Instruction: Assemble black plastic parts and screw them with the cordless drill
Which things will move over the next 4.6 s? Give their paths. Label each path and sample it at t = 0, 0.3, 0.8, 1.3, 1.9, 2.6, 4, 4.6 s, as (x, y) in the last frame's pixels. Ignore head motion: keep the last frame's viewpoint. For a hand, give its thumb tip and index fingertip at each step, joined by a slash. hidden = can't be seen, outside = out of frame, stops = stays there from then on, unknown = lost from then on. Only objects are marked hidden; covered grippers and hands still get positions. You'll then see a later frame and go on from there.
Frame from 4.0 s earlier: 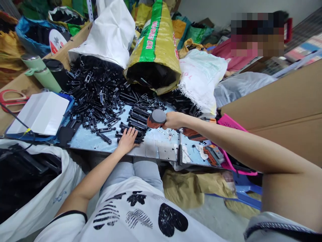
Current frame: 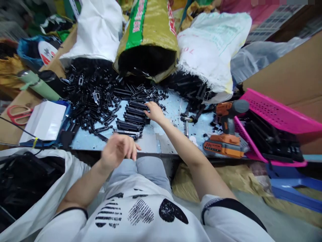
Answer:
bunch of assembled black plastic stands: (133, 118) (133, 122) (131, 129) (65, 157) (16, 192) (6, 196) hidden hidden
left hand: (125, 135)/(130, 149) (123, 143)/(126, 146) (128, 129)/(126, 128) (52, 162)/(63, 155) (11, 187)/outside (37, 196)/(40, 190) (97, 158)/(94, 148) (105, 114)/(99, 106)
right hand: (145, 111)/(144, 105) (140, 108)/(136, 103) (131, 122)/(131, 119) (65, 158)/(71, 136) (28, 188)/(31, 174) (64, 190)/(61, 184) (111, 147)/(110, 141) (152, 143)/(150, 142)

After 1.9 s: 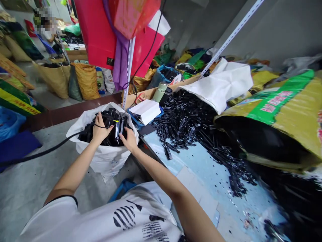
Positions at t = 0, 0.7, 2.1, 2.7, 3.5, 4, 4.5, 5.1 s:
left hand: (113, 125)/(99, 112) (121, 145)/(121, 142) (175, 167)/(177, 157) (190, 140)/(189, 131) (193, 133)/(189, 124) stops
right hand: (120, 135)/(123, 128) (127, 157)/(126, 150) (177, 167)/(179, 162) (222, 211)/(218, 206) (218, 134)/(227, 135) (224, 156)/(230, 152) (239, 143)/(240, 140) (229, 174)/(244, 168)

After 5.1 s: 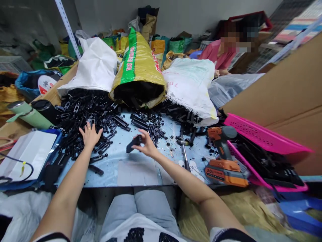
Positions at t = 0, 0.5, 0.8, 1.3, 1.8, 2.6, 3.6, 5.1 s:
wide black plastic plate: (134, 144) (141, 166) (140, 148) (137, 166) (136, 166) (130, 169) (128, 170) (132, 170)
narrow black plastic link: hidden hidden (114, 134) (124, 165) (130, 166) hidden hidden (127, 180)
left hand: (102, 130)/(94, 125) (108, 124)/(105, 123) (116, 135)/(115, 135) (127, 165)/(128, 156) (129, 167)/(130, 156) (132, 170)/(137, 164) (140, 174)/(139, 165) (134, 132)/(134, 131)
right hand: (134, 146)/(137, 132) (142, 169)/(141, 160) (138, 151)/(137, 145) (134, 162)/(130, 151) (135, 170)/(132, 155) (179, 129)/(185, 125) (147, 178)/(149, 173) (153, 162)/(152, 161)

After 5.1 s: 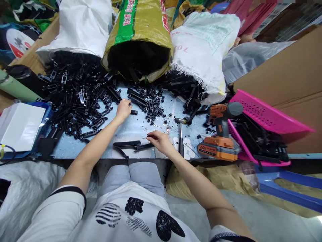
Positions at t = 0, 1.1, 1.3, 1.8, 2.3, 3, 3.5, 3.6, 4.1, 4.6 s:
wide black plastic plate: (127, 144) (124, 145) (125, 144) (128, 149) (145, 180) (121, 123) stops
wide black plastic plate: hidden hidden hidden hidden (132, 103) (139, 101) (136, 147) (135, 144) (136, 144) (132, 138)
narrow black plastic link: (133, 112) (133, 112) (133, 112) (133, 112) (133, 112) (132, 108) (124, 139) (125, 139) stops
left hand: (130, 107)/(130, 106) (114, 148)/(117, 145) (116, 148)/(118, 144) (132, 144)/(126, 147) (130, 184)/(142, 161) (130, 110)/(131, 109) (125, 141)/(126, 138) (125, 142)/(129, 137) (126, 139)/(127, 132) (126, 140)/(128, 132)
right hand: (147, 137)/(146, 136) (142, 152)/(137, 142) (142, 151)/(137, 141) (146, 153)/(153, 148) unknown

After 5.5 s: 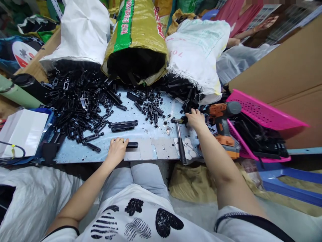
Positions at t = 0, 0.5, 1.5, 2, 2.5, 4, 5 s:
wide black plastic plate: (127, 145) (120, 147) (125, 147) (143, 149) (143, 149) (135, 144) (127, 150)
long black plastic arm: hidden (140, 151) (143, 149) (158, 146) (158, 146) (148, 146) (138, 151)
left hand: (125, 145)/(130, 140) (131, 147)/(134, 141) (142, 152)/(139, 144) (151, 120)/(151, 121) (162, 118)/(163, 116) (135, 149)/(129, 143) (126, 147)/(118, 151)
right hand: (187, 115)/(185, 118) (144, 153)/(143, 149) (143, 151)/(145, 147) (167, 119)/(167, 117) (194, 133)/(194, 133) (145, 150)/(152, 144) (133, 154)/(138, 144)

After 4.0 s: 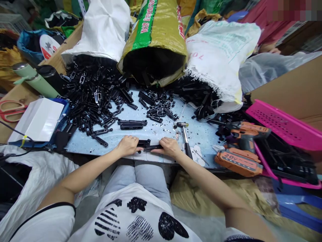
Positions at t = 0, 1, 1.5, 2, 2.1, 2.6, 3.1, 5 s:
wide black plastic plate: (141, 143) (134, 149) (133, 144) (149, 174) (150, 169) (129, 122) (131, 124) (131, 124)
long black plastic arm: (154, 147) (144, 151) (149, 148) hidden hidden hidden hidden hidden
wide black plastic plate: (146, 98) (146, 98) (146, 98) (146, 98) (146, 98) (148, 93) (166, 128) (153, 145)
narrow black plastic link: hidden hidden hidden hidden hidden hidden (158, 120) (129, 145)
left hand: (142, 149)/(136, 142) (133, 146)/(125, 149) (137, 146)/(128, 147) (143, 178)/(150, 158) (144, 172)/(149, 154) (147, 123)/(147, 117) (155, 123)/(157, 119) (131, 146)/(132, 141)
right hand: (152, 151)/(159, 146) (140, 153)/(146, 144) (149, 156)/(155, 148) unknown

